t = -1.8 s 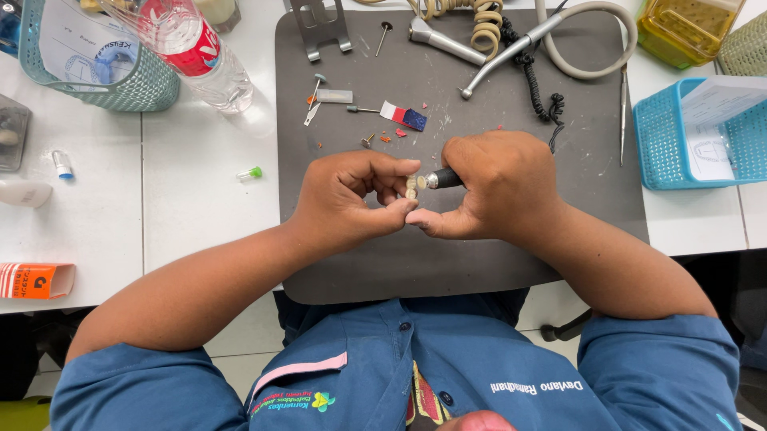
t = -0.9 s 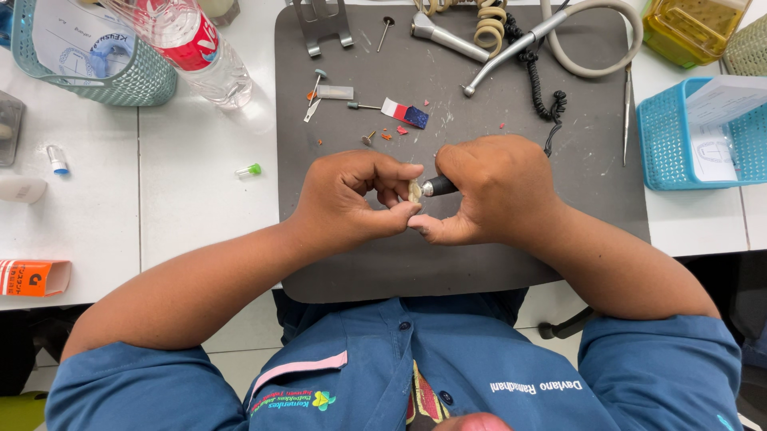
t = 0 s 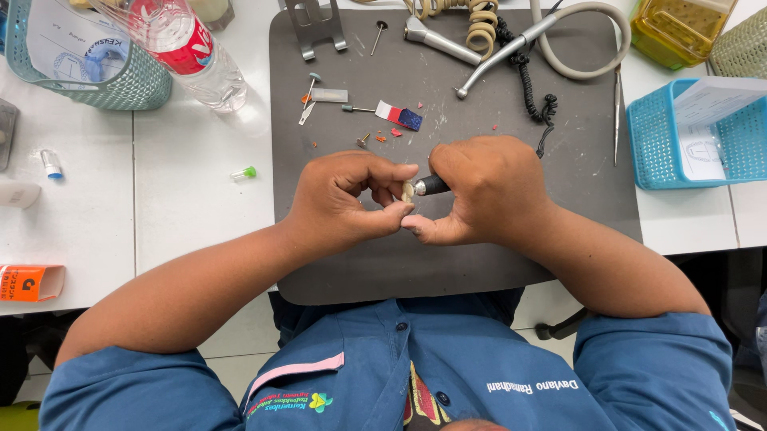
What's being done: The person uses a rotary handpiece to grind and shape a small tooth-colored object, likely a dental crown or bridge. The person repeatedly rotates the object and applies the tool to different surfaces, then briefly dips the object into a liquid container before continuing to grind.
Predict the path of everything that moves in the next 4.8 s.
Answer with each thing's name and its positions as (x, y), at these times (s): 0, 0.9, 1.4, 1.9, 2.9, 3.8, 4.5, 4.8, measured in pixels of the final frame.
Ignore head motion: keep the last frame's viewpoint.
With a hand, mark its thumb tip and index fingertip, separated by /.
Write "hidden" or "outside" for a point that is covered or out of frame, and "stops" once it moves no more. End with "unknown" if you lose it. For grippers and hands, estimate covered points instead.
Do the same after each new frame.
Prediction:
black rotary handpiece: (434, 184) (434, 184) (434, 185) (450, 181) (436, 193) (436, 193) (443, 187) (469, 184)
right hand: (403, 221)/(456, 182) (401, 222)/(457, 183) (402, 224)/(455, 183) (410, 220)/(464, 178) (401, 233)/(454, 189) (401, 231)/(456, 188) (406, 224)/(460, 185) (423, 190)/(437, 163)

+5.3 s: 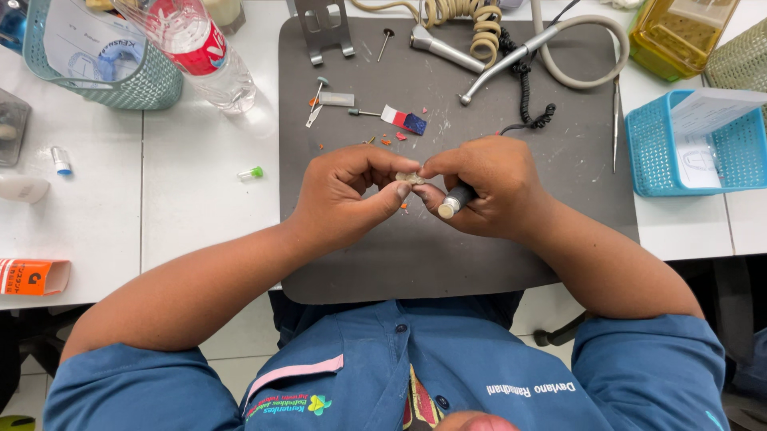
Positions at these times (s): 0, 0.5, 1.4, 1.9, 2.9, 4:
tooth-colored dental bridge: (411, 178) (408, 191) (413, 201) (414, 199) stops
black rotary handpiece: (460, 196) (466, 180) (450, 188) stops
left hand: (403, 187)/(412, 167) (408, 201)/(402, 185) (413, 212)/(404, 195) (413, 209)/(406, 195) stops
right hand: (419, 188)/(427, 171) (423, 204)/(457, 178) (422, 205)/(460, 186) (420, 205)/(464, 186) (419, 200)/(466, 180) (421, 194)/(468, 179)

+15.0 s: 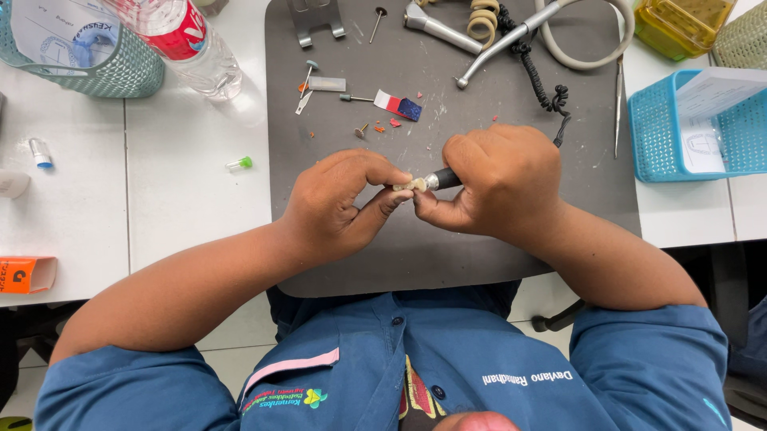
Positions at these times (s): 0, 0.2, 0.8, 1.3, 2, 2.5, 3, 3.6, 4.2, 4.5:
black rotary handpiece: (446, 178) (447, 176) (447, 178) (443, 181) (473, 184) (467, 204) (464, 206) (460, 210) (470, 179) (471, 164)
left hand: (405, 195)/(399, 181) (405, 195)/(398, 182) (404, 196)/(397, 182) (404, 196)/(398, 182) (402, 189)/(398, 170) (402, 193)/(405, 169) (400, 194)/(407, 175) (399, 195)/(406, 181) (390, 189)/(398, 176) (390, 186)/(403, 171)
right hand: (419, 181)/(468, 175) (417, 183)/(468, 174) (415, 185)/(467, 177) (415, 182)/(467, 177) (422, 194)/(438, 158) (420, 197)/(426, 177) (420, 200)/(431, 183) (412, 204)/(427, 185) (461, 191)/(470, 157) (455, 178)/(467, 146)

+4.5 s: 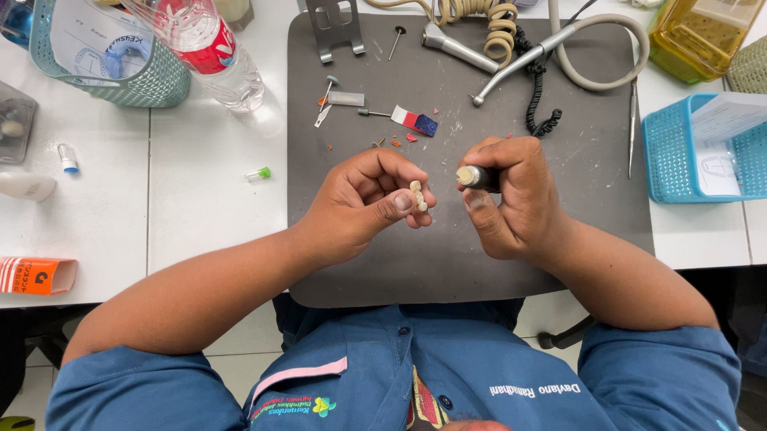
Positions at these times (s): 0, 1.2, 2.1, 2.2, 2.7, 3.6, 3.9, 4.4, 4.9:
black rotary handpiece: (484, 178) (445, 188) (443, 188) (444, 188) (443, 190) (443, 191) (441, 194) (448, 188) (447, 186)
right hand: (468, 191)/(481, 160) (446, 195)/(446, 173) (444, 196)/(444, 173) (443, 197)/(444, 174) (443, 198)/(444, 176) (444, 200)/(444, 176) (443, 199)/(445, 175) stops

